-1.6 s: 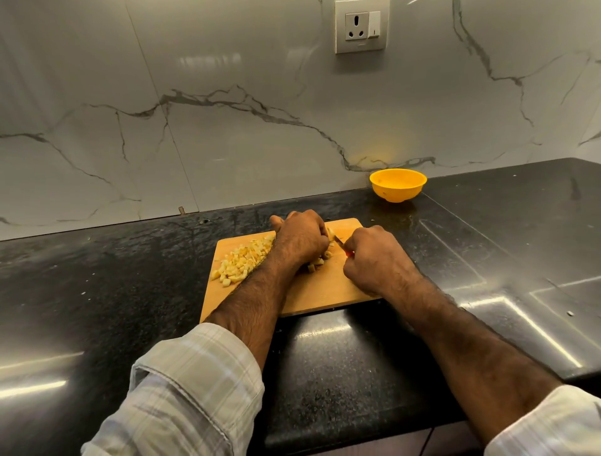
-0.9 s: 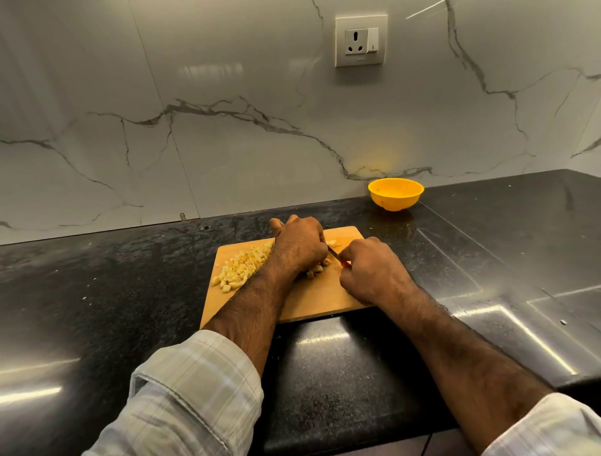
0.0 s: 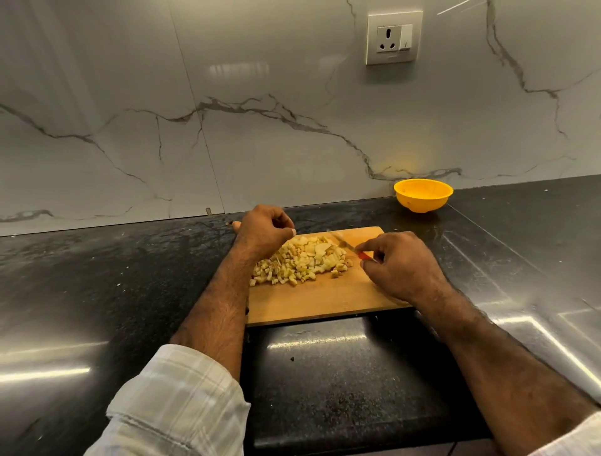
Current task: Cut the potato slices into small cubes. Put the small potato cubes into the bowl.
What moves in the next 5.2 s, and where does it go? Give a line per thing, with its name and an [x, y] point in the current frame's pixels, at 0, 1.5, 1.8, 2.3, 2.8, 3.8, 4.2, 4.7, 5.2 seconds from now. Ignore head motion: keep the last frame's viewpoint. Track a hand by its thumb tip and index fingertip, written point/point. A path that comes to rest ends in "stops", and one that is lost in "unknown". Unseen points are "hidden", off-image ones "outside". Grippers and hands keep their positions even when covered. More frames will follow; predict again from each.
red-handled knife: [359, 253] [537, 283] [542, 287] hidden hidden [540, 289] stops
yellow plastic bowl: [423, 195] [423, 195] [423, 195] [423, 195] [427, 191] [511, 300] [483, 272] stops
pile of diced potato cubes: [300, 260] [300, 260] [300, 260] [300, 260] [300, 260] [300, 260] [300, 260] [300, 260] [279, 259]
left hand: [297, 229]/[291, 230] [472, 259]/[459, 262] [490, 265]/[478, 269] [448, 238]/[439, 236] [406, 208]/[405, 195] [440, 295]/[438, 263] [293, 234]/[271, 232] [240, 231]/[232, 270] [230, 224]/[214, 253]
right hand: [362, 257]/[356, 242] [541, 287]/[557, 299] [546, 288]/[566, 299] [487, 259]/[500, 256] [440, 212]/[442, 194] [534, 297]/[516, 275] [373, 242]/[383, 241] [366, 236]/[374, 229] [366, 236]/[372, 230]

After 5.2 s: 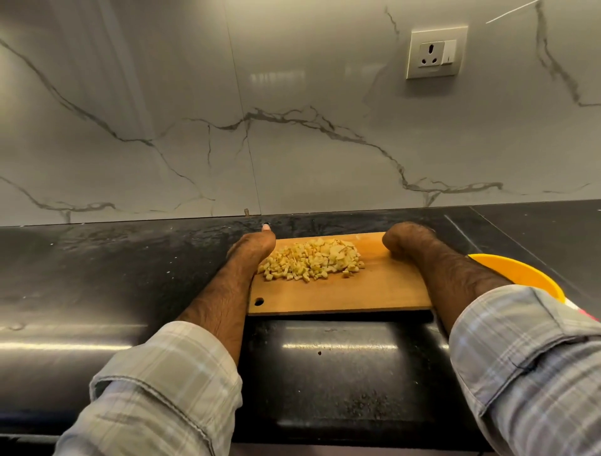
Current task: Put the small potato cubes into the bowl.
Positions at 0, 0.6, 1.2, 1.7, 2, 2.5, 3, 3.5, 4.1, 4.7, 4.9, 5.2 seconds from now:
yellow plastic bowl: [516, 275] [516, 275] [516, 275] [513, 299] [460, 296] [392, 300] stops
wooden cutting board: [338, 273] [324, 246] [361, 223] [371, 218] [360, 217] [360, 219] [387, 224] [392, 229] [387, 230] stops
pile of diced potato cubes: [311, 260] [297, 233] [336, 208] [354, 209] [347, 209] [347, 211] [353, 206] [350, 211] [346, 227] [346, 232] stops
left hand: [267, 224]/[250, 250] [234, 215]/[250, 233] [270, 194]/[281, 214] [291, 203]/[297, 219] [286, 202]/[290, 212] [287, 202]/[295, 212] [304, 199]/[316, 209] [308, 202]/[314, 212] [306, 208]/[313, 217] stops
right hand: [396, 245]/[402, 240] [384, 216]/[391, 216] [435, 189]/[443, 208] [536, 275]/[548, 291] [487, 269]/[494, 279] [443, 260]/[446, 268] [368, 194]/[385, 168] [359, 214]/[375, 194] [358, 240]/[371, 219] [359, 249]/[372, 233] [363, 252]/[374, 237] [361, 258]/[372, 245]

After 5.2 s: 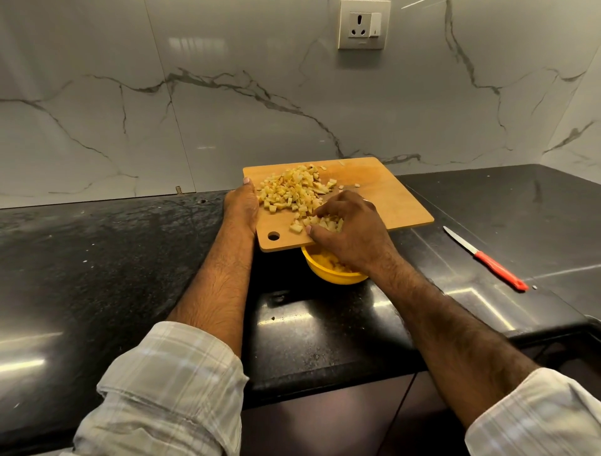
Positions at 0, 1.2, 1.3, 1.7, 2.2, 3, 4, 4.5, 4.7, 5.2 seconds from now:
pile of diced potato cubes: [295, 193] [289, 191] [289, 191] [288, 192] [280, 189] [285, 189] [275, 190] [282, 188] stops
left hand: [249, 180]/[256, 191] [247, 181]/[255, 192] [247, 180]/[253, 191] [247, 179]/[255, 191] [246, 180]/[255, 191] [243, 179]/[254, 190] [242, 179]/[257, 188] [244, 178]/[245, 167] stops
right hand: [308, 224]/[317, 211] [294, 209]/[314, 187] [291, 219]/[311, 192] [311, 222]/[318, 210] [276, 227]/[291, 197] [336, 211]/[336, 211] [271, 194]/[275, 167] [298, 198]/[301, 181] [308, 208]/[311, 196] [321, 229]/[324, 219]

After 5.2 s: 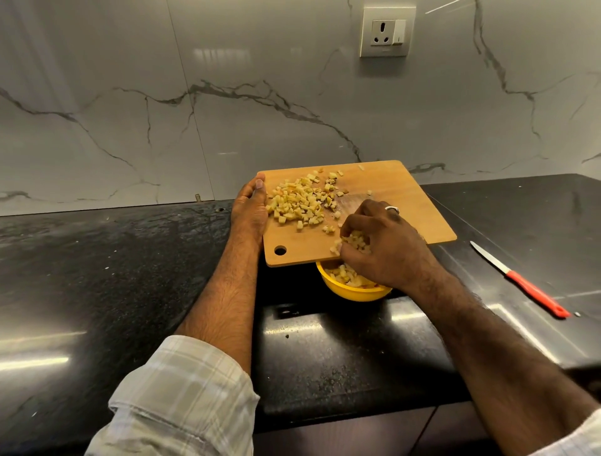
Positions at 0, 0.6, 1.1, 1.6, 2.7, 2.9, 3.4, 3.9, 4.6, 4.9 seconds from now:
pile of diced potato cubes: [302, 200] [300, 201] [298, 204] [298, 207] [360, 265] [360, 265] [295, 206] [297, 206] [352, 257] [359, 269]
right hand: [339, 244]/[342, 233] [319, 215]/[325, 189] [289, 191]/[294, 172] [306, 208]/[311, 195] [351, 189]/[354, 195] [348, 172]/[362, 160] [282, 189]/[291, 163] [286, 210]/[288, 192] [335, 237]/[333, 231] [292, 235]/[296, 213]

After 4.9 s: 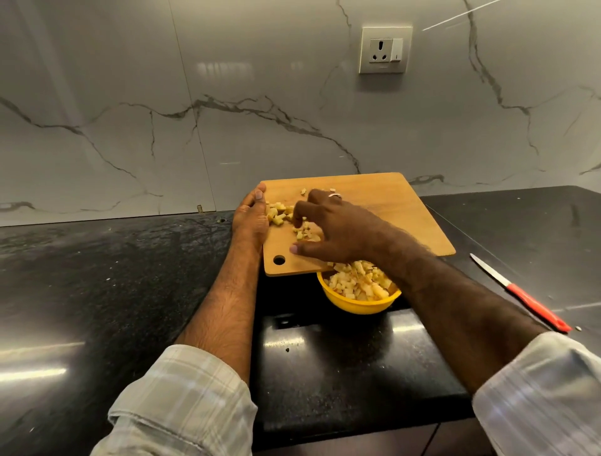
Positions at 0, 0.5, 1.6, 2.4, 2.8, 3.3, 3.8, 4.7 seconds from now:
left hand: [262, 192]/[269, 187] [261, 193]/[267, 188] [256, 193]/[261, 188] [255, 193]/[261, 187] [255, 193]/[261, 187] [256, 191]/[262, 184] [248, 178]/[263, 181] [245, 180]/[262, 185]
right hand: [292, 247]/[296, 225] [323, 255]/[326, 254] [357, 244]/[353, 247] [369, 301]/[365, 276] [354, 295]/[360, 274] [330, 256]/[330, 257] [284, 214]/[297, 173] [364, 256]/[333, 258]

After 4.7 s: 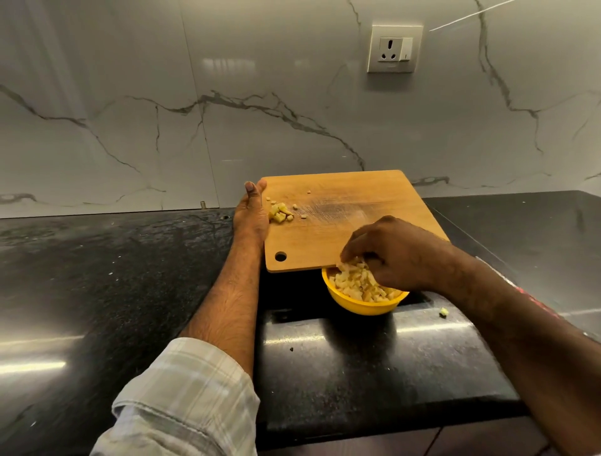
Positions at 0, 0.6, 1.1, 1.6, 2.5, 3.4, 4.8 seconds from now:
left hand: [251, 178]/[268, 183] [249, 177]/[266, 181] [241, 177]/[269, 182] [237, 180]/[276, 189] [228, 187]/[278, 191] [227, 188]/[277, 188] [266, 196]/[276, 194]
right hand: [371, 257]/[339, 258] [374, 250]/[348, 245] [287, 231]/[284, 201] [285, 218]/[280, 207] [275, 216]/[268, 212] [281, 197]/[275, 191] [309, 197]/[299, 194]

